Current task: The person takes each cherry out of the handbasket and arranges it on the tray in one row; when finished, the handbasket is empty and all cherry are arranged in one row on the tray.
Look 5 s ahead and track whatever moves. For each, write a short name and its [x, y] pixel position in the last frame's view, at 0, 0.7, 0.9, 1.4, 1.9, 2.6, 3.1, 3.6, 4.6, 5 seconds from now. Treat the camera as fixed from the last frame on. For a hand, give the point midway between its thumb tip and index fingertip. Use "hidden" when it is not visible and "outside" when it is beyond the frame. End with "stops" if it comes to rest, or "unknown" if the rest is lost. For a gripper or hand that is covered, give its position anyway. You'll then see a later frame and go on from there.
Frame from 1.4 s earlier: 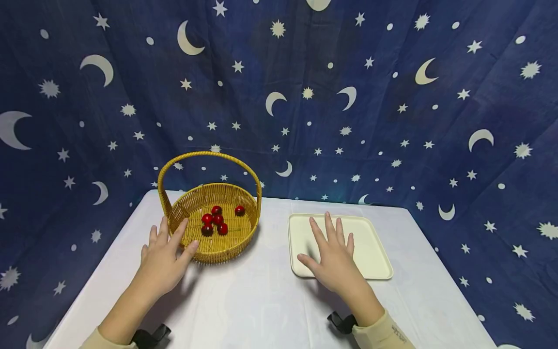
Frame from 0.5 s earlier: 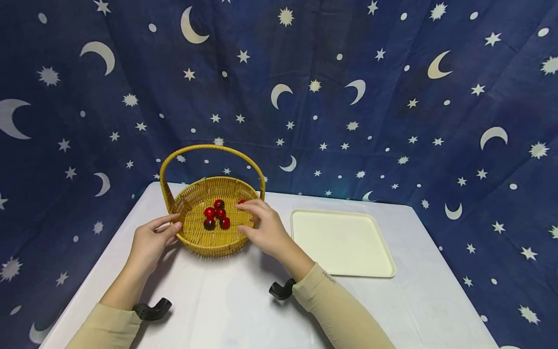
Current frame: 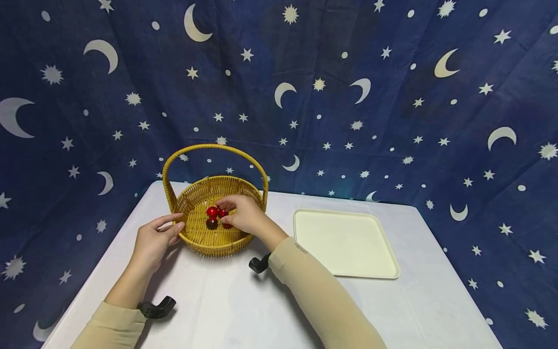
red cherry: [227, 224] [225, 226] [223, 226] [218, 218] [230, 211] [300, 221] [303, 225] stops
right hand: [219, 213] [223, 227] [222, 229] [215, 222] [226, 213] [301, 223] [304, 225] [303, 224] [259, 220] [222, 220]

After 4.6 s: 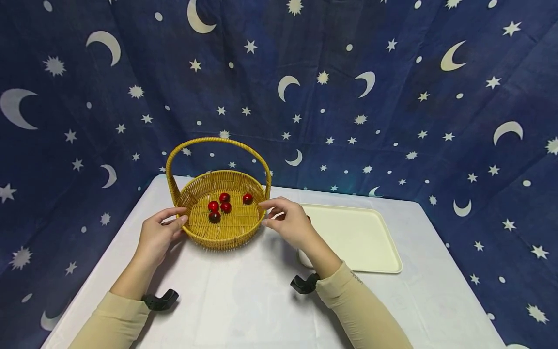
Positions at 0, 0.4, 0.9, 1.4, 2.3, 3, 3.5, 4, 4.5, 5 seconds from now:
dark red cherry: [214, 217] [214, 217] [214, 217] [211, 219] [220, 208] [318, 217] [318, 220] stops
right hand: [262, 214] [225, 214] [213, 214] [210, 223] [217, 213] [316, 220] [318, 222] [320, 221] [295, 218] [228, 212]

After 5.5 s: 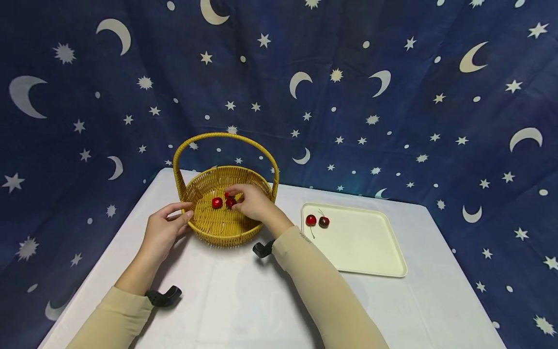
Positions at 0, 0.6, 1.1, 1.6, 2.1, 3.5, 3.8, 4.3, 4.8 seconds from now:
red cherry: [231, 204] [231, 207] [229, 201] [279, 208] [338, 222] stops
right hand: [228, 200] [229, 211] [226, 204] [276, 210] [335, 222] [338, 224] [339, 224] [303, 217] [232, 205]

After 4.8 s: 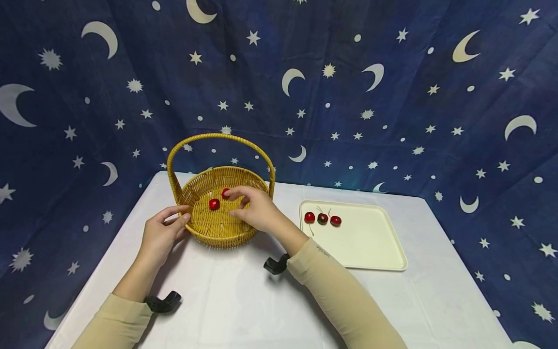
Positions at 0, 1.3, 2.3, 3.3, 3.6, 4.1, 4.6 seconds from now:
red cherry: [214, 204] [218, 209] [300, 230] [350, 221] stops
right hand: [228, 205] [215, 213] [299, 232] [351, 222] [349, 223] [347, 217] [284, 228]

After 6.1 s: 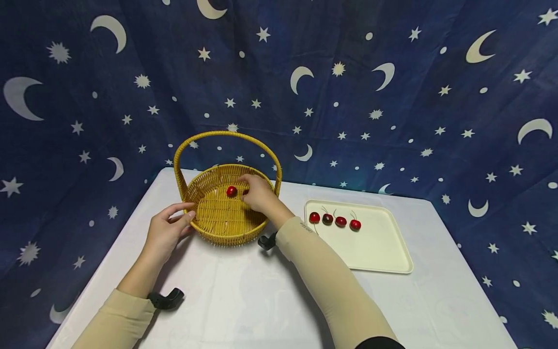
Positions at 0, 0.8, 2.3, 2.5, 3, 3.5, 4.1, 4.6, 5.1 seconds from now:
red cherry: hidden [238, 203] [333, 215] [354, 218] [371, 224] [369, 226] stops
right hand: [239, 188] [234, 208] [331, 218] [353, 220] [371, 227] [370, 226] [371, 230] [371, 220] [327, 223]

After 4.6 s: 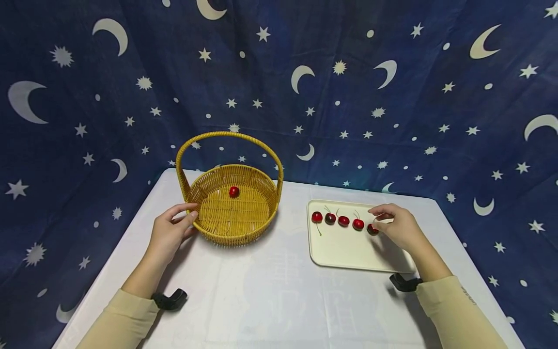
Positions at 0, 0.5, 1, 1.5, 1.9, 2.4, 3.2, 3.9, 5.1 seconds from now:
red cherry: [234, 192] [234, 192] [234, 192] [234, 192] [234, 192] [232, 197] [230, 199] [275, 220] [388, 228]
right hand: [374, 219] [329, 222] [267, 213] [238, 196] [232, 195] [231, 198] [228, 203] [273, 223] [389, 231]

